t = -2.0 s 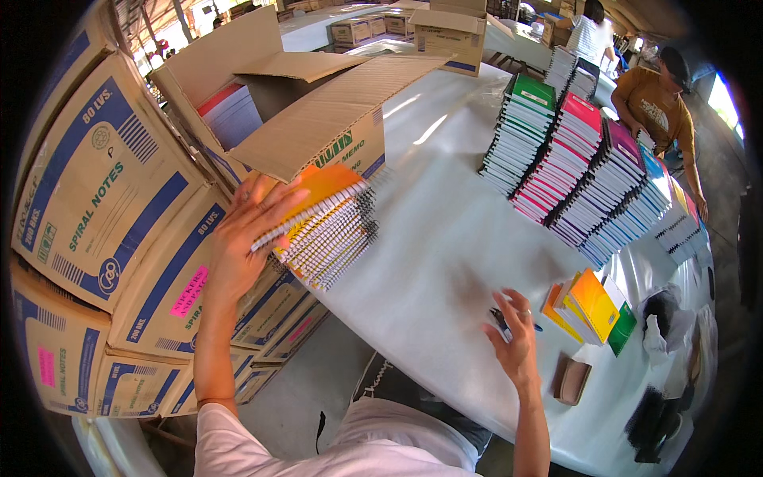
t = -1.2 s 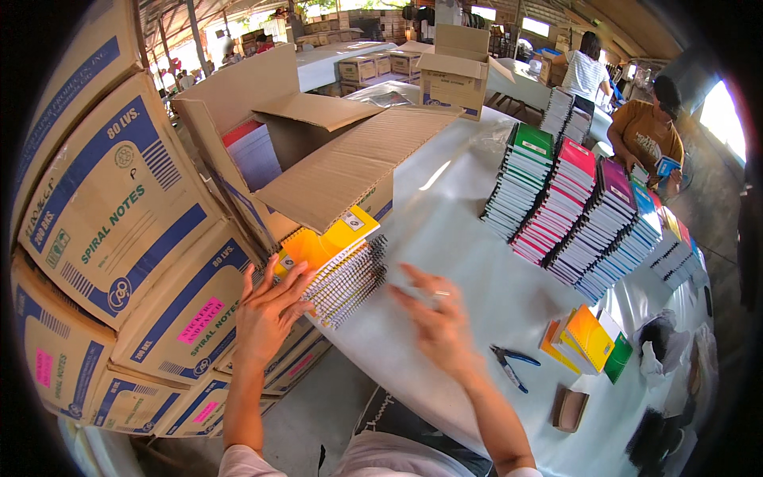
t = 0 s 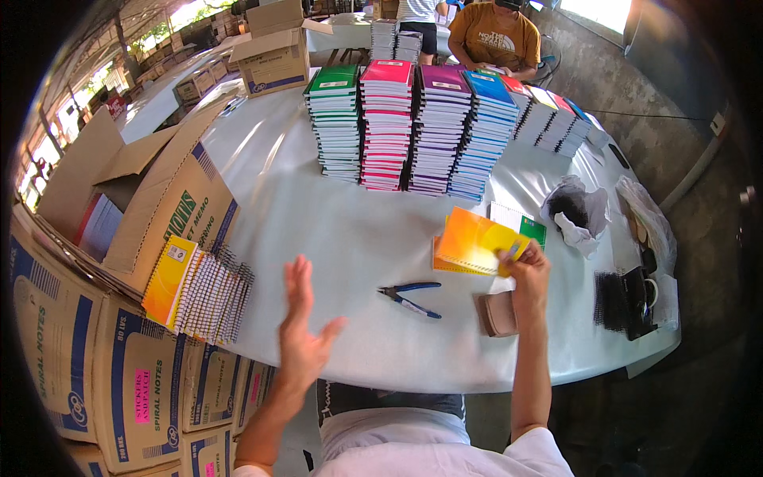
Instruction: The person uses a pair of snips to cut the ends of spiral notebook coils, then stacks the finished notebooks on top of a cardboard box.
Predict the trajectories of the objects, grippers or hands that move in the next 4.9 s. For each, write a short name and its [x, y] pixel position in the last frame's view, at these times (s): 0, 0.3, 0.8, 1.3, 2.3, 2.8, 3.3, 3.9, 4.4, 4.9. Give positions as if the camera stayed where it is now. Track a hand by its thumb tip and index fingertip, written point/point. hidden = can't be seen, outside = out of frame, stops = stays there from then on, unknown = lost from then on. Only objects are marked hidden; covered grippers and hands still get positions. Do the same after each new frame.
blue-handled snips: [409, 297] [409, 297] [409, 297] [409, 297] [409, 297] [406, 295] [394, 281] stops
brown rubber pad: [498, 314] [498, 314] [498, 314] [498, 314] [498, 314] [498, 314] [503, 315] [422, 309] [408, 324] [389, 330]
yellow-orange notebook: [480, 242] [395, 298] [386, 329] [384, 333] [367, 328] [372, 341] [367, 341] [353, 336] stops
black spiral coil: hidden hidden hidden [591, 265] [414, 326] [423, 346] [423, 355] [409, 342] [418, 348] [397, 340]
left hand: [347, 318]/[309, 263] [379, 304]/[379, 270] [384, 334]/[395, 309] [389, 342]/[395, 305] [394, 337]/[398, 303] [398, 354]/[412, 324] [399, 362]/[414, 326] [375, 349]/[382, 295] [383, 351]/[381, 286] [373, 351]/[375, 284]
right hand: [502, 255]/[510, 250] [402, 318]/[411, 307] [596, 290]/[604, 287] [592, 271]/[592, 260] [420, 331]/[418, 320] [432, 319]/[428, 307] [509, 339]/[504, 319] [457, 319]/[429, 310] [453, 327]/[420, 321] [418, 336]/[401, 326]

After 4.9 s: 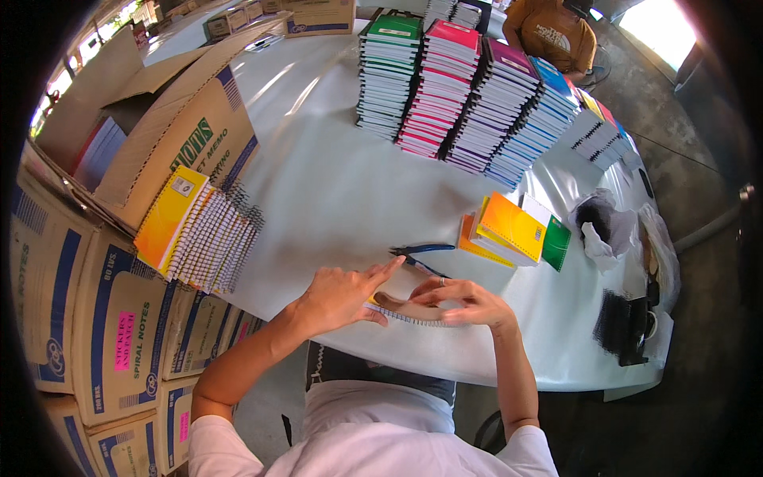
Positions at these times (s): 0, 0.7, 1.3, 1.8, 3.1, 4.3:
brown rubber pad: [411, 306] [390, 284] [386, 278] [516, 307] [522, 310] [522, 310]
yellow-orange notebook: [376, 305] [367, 288] [379, 293] [349, 243] [221, 193] [165, 214]
black spiral coil: [411, 317] [397, 303] [390, 294] [361, 243] [243, 202] hidden
left hand: [383, 324]/[400, 253] [364, 297]/[352, 223] [367, 289]/[353, 227] [345, 276]/[349, 234] [222, 250]/[216, 191] [420, 301]/[428, 265]
right hand: [441, 319]/[417, 302] [406, 298]/[402, 283] [401, 295]/[391, 278] [501, 327]/[516, 299] [415, 275]/[414, 256] [546, 245]/[543, 248]

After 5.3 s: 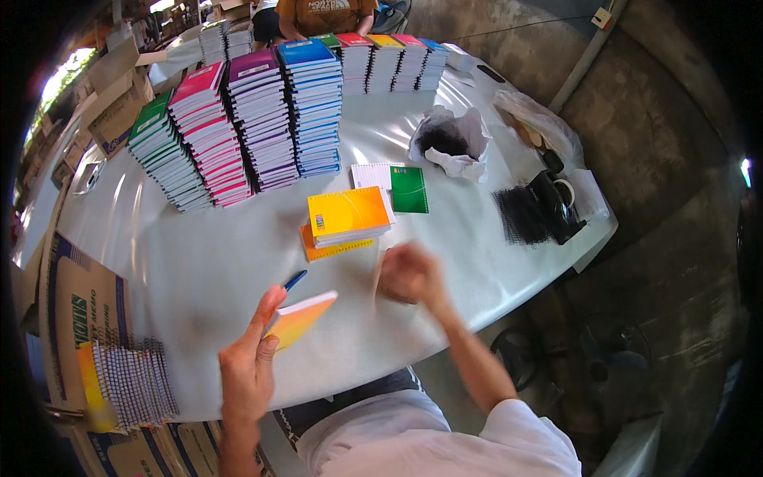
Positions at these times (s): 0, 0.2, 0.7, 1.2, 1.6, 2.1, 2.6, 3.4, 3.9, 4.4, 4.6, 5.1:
brown rubber pad: [397, 279] [397, 279] [397, 279] [397, 279] [397, 279] [397, 279] [359, 309] [300, 336] [278, 341] [269, 346] [273, 340] [397, 269]
yellow-orange notebook: [298, 320] [296, 353] [294, 350] [296, 345] [297, 347] [293, 358] [291, 364] [275, 366] [282, 358] [278, 359] [279, 360] [239, 329]
black spiral coil: hidden hidden [492, 191] [338, 315] [331, 322] [329, 344] [348, 349] [332, 353] [319, 347] [304, 350] [295, 350] [252, 330]
left hand: [278, 332]/[269, 288] [285, 353]/[290, 323] [297, 349]/[293, 320] [301, 345]/[295, 311] [302, 349]/[297, 313] [326, 356]/[322, 319] [322, 364]/[299, 309] [302, 365]/[273, 309] [286, 363]/[231, 311] [281, 363]/[218, 317] [278, 364]/[230, 319] [261, 353]/[233, 326]
right hand: [389, 267]/[389, 259] [501, 205]/[508, 205] [497, 194]/[498, 192] [336, 323]/[324, 316] [337, 322]/[324, 320] [334, 346]/[333, 340] [380, 327]/[351, 312] [320, 346]/[305, 338] [317, 330]/[286, 339] [284, 351]/[268, 343] [293, 351]/[274, 338] [328, 315]/[307, 291]

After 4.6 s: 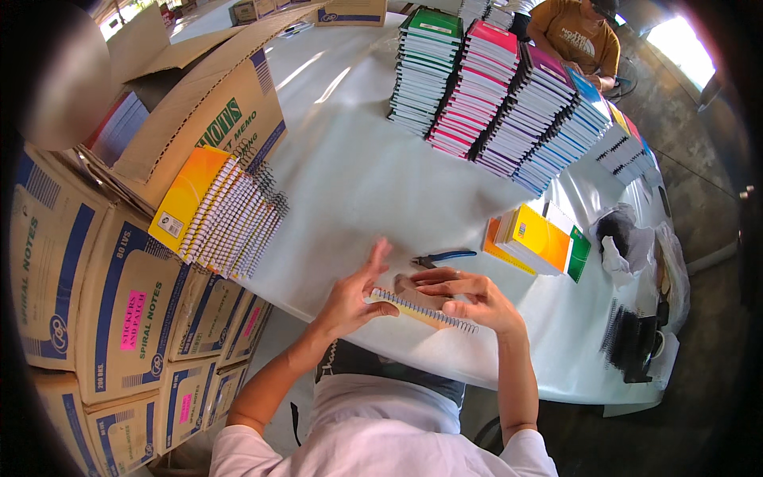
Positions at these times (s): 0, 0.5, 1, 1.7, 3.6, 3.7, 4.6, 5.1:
blue-handled snips: [440, 259] [440, 259] [405, 301] [440, 270] [470, 281] stops
brown rubber pad: [420, 291] [532, 306] stops
yellow-orange notebook: [408, 310] [387, 258] [387, 252] [313, 196] hidden hidden hidden hidden
yellow-orange notebook: [541, 238] [541, 238] [541, 238] [541, 238] [555, 242] [558, 245] [446, 310] [441, 314]
black spiral coil: [426, 311] [397, 267] [397, 252] [335, 208] hidden hidden hidden hidden
left hand: [400, 311]/[385, 244] [387, 290]/[384, 251] [390, 279]/[385, 245] [323, 245]/[321, 192] [449, 255]/[464, 210] [462, 259]/[473, 207] [446, 320]/[452, 265] [446, 324]/[465, 294]
right hand: [439, 314]/[423, 290] [460, 301]/[464, 271] [405, 322]/[401, 297] [441, 290]/[438, 266] [556, 248]/[567, 247] [556, 251]/[566, 248] [428, 311]/[439, 302] [608, 308]/[614, 309]

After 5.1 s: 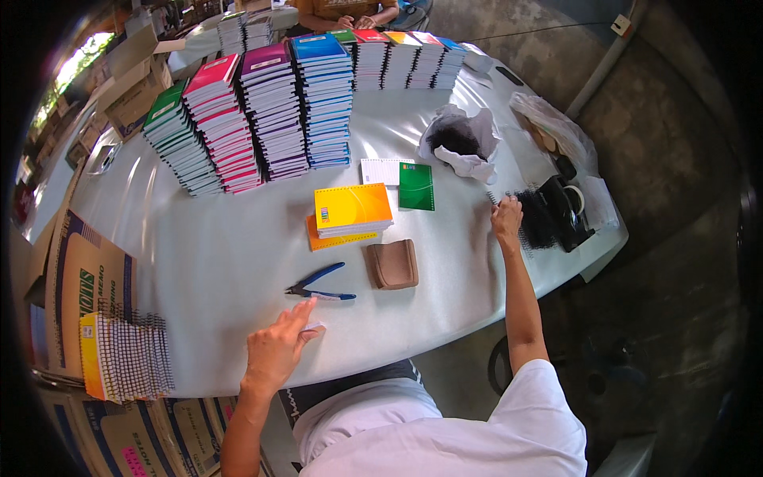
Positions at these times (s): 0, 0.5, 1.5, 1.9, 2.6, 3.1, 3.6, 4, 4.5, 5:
blue-handled snips: [316, 286] [316, 286] [316, 286] [296, 280] [233, 287] stops
brown rubber pad: [392, 265] [392, 265] [392, 265] [392, 265] [323, 315] [300, 320] [285, 312] [278, 297] [269, 292] [272, 288]
yellow-orange notebook: [300, 330] [292, 334] [288, 335] [295, 340] [281, 341] [276, 339] [270, 325] [281, 316] [281, 310] [288, 307]
black spiral coil: [494, 202] [473, 191] [354, 310] [355, 326] [347, 323] [337, 329] [322, 322] [315, 304] [309, 302] [307, 298]
left hand: [315, 334]/[311, 300] [314, 331]/[300, 297] [329, 331]/[324, 299] [339, 344]/[336, 307] [311, 341]/[284, 282] [305, 340]/[275, 282] [291, 332]/[258, 273] [282, 315]/[240, 263] [281, 312]/[235, 267] [278, 308]/[228, 268]
right hand: [494, 202]/[501, 198] [457, 204]/[453, 198] [335, 324]/[331, 313] [340, 299]/[337, 287] [347, 317]/[328, 313] [327, 315]/[317, 312] [311, 311]/[303, 306] [302, 294]/[295, 289] [290, 286]/[285, 286] [279, 288]/[283, 286]

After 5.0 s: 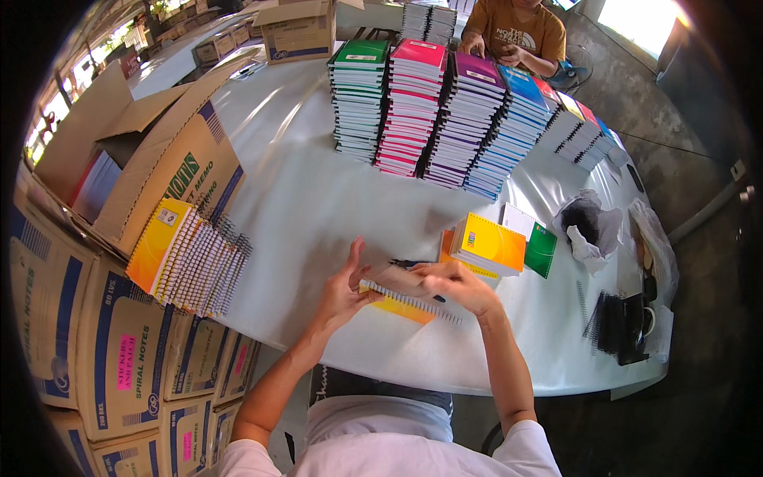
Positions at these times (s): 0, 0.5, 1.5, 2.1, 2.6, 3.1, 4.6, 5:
blue-handled snips: [408, 264] [408, 264] [390, 285] [355, 299] [397, 279] [409, 279] stops
brown rubber pad: [399, 280] [385, 282] [508, 314] stops
yellow-orange notebook: [397, 303] [395, 303] [340, 253] [346, 256] [169, 219] [161, 238] stops
yellow-orange notebook: [492, 242] [492, 242] [492, 242] [492, 242] [492, 242] [492, 242] [384, 314] [373, 308]
black spiral coil: [415, 303] [407, 302] [349, 256] [356, 255] [187, 229] hidden hidden hidden
black spiral coil: hidden hidden hidden hidden hidden hidden [585, 294] [523, 277]
left hand: [381, 297]/[353, 236] [377, 298]/[365, 250] [349, 284]/[334, 248] [341, 292]/[339, 248] [200, 280]/[174, 219] [189, 307]/[150, 245] [403, 323]/[417, 292] [402, 316]/[411, 282]
right hand: [409, 284]/[403, 282] [399, 291]/[394, 278] [402, 305]/[399, 280] [373, 317]/[361, 294] [410, 289]/[405, 267] [525, 247]/[533, 251] [576, 295]/[582, 291] [506, 289]/[503, 276]

